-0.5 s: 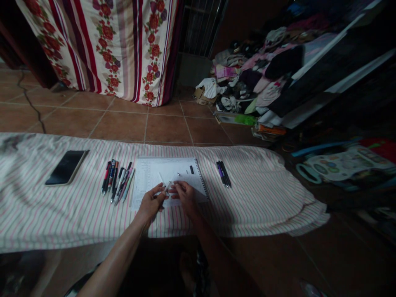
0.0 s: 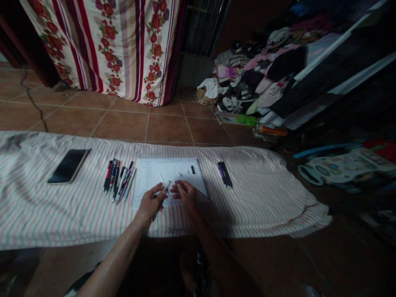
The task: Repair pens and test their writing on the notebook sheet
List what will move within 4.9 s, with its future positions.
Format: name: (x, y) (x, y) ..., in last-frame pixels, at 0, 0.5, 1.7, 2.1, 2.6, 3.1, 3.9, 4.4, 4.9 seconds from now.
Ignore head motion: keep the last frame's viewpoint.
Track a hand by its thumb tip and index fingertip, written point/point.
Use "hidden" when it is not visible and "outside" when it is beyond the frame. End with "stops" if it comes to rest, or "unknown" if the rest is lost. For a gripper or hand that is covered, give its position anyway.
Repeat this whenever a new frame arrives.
left hand: (167, 191)/(165, 184) (166, 190)/(165, 190) (170, 194)/(170, 192) (169, 194)/(169, 194) (170, 194)/(169, 194) (169, 195)/(170, 195) (171, 196)/(167, 195) (168, 193)/(168, 199) unknown

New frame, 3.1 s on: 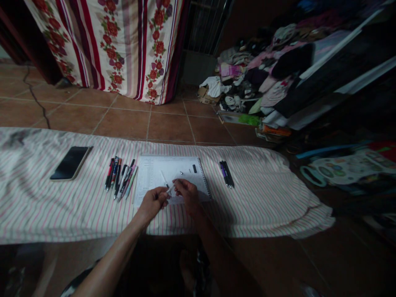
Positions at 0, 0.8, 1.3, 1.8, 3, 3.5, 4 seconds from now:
pen lower barrel with black grip: (165, 194) (164, 195) (165, 195) hidden (162, 190) (160, 190) (157, 190)
clear pen upper barrel: (172, 187) (173, 187) (173, 187) (174, 185) (176, 179) (173, 175) (169, 161)
right hand: (176, 182)/(173, 182) (177, 181)/(174, 181) (177, 181)/(174, 181) (179, 179)/(176, 180) (181, 178)/(181, 176) (178, 176)/(178, 173) (174, 163)/(171, 161)

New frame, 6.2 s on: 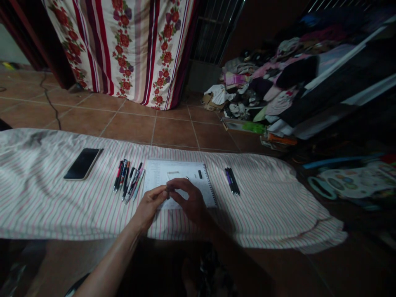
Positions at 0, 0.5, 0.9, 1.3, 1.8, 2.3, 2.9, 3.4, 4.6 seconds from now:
pen lower barrel with black grip: (168, 191) (161, 192) (164, 189) (166, 187) (169, 186) (161, 190) (165, 195) (160, 197) (160, 197)
left hand: (169, 192)/(172, 186) (164, 195)/(165, 179) (158, 189)/(161, 178) (161, 189)/(163, 185) (161, 193)/(163, 189) (158, 196)/(162, 190) (159, 196)/(165, 193) (161, 199)/(165, 193) (169, 290)/(173, 279)
right hand: (170, 193)/(168, 186) (166, 197)/(161, 193) (162, 194)/(158, 190) (173, 182)/(173, 180) (176, 180)/(177, 178) (170, 187)/(171, 184) (189, 194)/(186, 191) (189, 196)/(185, 192) (234, 263)/(224, 248)

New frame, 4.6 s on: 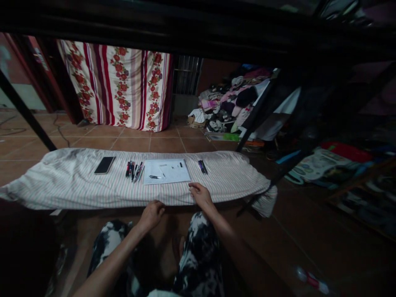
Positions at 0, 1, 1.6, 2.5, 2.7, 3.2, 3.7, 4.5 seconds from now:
left hand: (162, 209)/(165, 207) (158, 213)/(162, 211) (159, 193)/(164, 192) (151, 179)/(156, 175) (150, 180)/(157, 175) (152, 180)/(158, 175) (155, 178)/(159, 175) (156, 174)/(158, 172)
right hand: (191, 188)/(188, 186) (189, 191)/(188, 191) (180, 181)/(179, 181) (165, 165)/(162, 164) (164, 165)/(162, 165) (164, 163)/(163, 162) (169, 170)/(169, 169) (170, 172)/(169, 171)

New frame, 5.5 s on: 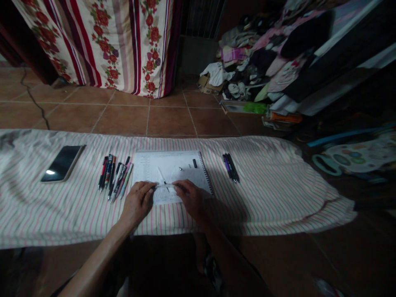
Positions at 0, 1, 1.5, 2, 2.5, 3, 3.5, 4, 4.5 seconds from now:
pen lower barrel with black grip: (155, 186) (156, 188) (155, 189) (156, 191) (156, 192) stops
left hand: (152, 190)/(157, 185) (152, 191)/(158, 186) (152, 192)/(157, 187) (153, 194)/(158, 187) (154, 196)/(159, 190) (156, 195)/(159, 192) (156, 196)/(160, 194) (155, 196)/(159, 198) (157, 197)/(161, 198)

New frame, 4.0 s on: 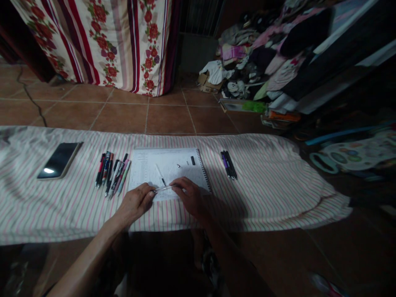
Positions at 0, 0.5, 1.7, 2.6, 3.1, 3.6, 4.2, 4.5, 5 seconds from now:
clear pen upper barrel: (167, 187) (169, 184) (173, 179) (171, 183) (171, 184) stops
right hand: (174, 187)/(171, 188) (171, 186)/(172, 181) (175, 180)/(175, 178) (172, 183)/(170, 175) (172, 183)/(170, 176) (172, 183)/(170, 179) stops

